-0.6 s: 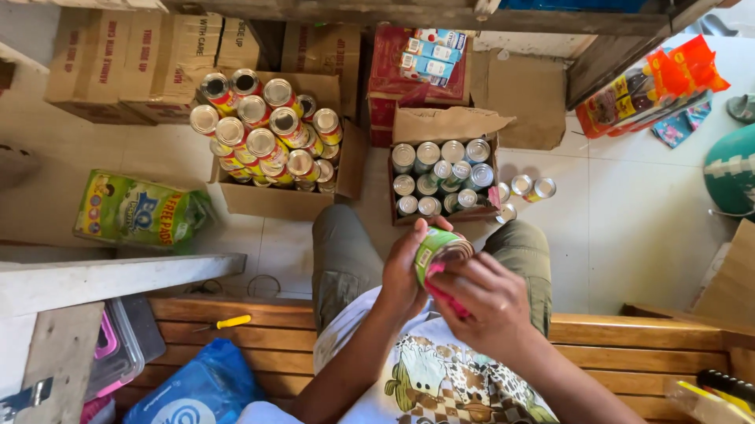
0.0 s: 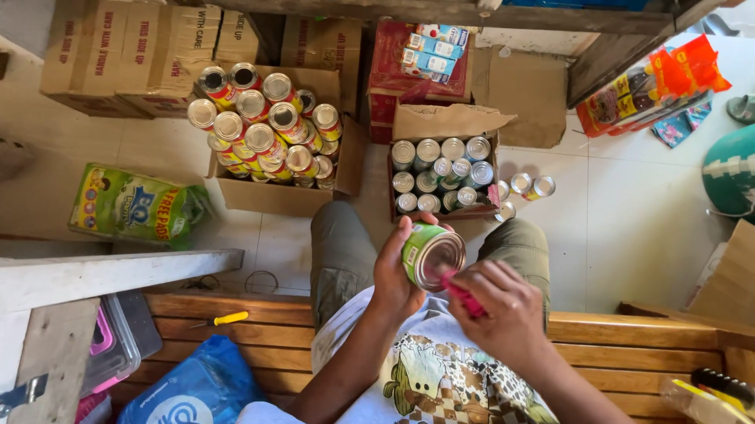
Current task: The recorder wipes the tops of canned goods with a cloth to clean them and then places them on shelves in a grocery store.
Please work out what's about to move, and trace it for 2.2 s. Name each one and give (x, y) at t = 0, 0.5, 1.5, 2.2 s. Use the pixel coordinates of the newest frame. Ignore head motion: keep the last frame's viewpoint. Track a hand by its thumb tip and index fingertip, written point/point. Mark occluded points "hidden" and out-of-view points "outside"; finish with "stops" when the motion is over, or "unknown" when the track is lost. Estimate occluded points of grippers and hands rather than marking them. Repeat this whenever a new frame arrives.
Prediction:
pink cloth: (462, 294) (481, 271) (472, 269) (447, 293)
right hand: (455, 290)/(456, 277) (467, 265)/(472, 252) (462, 263)/(468, 252) (436, 286)/(440, 270)

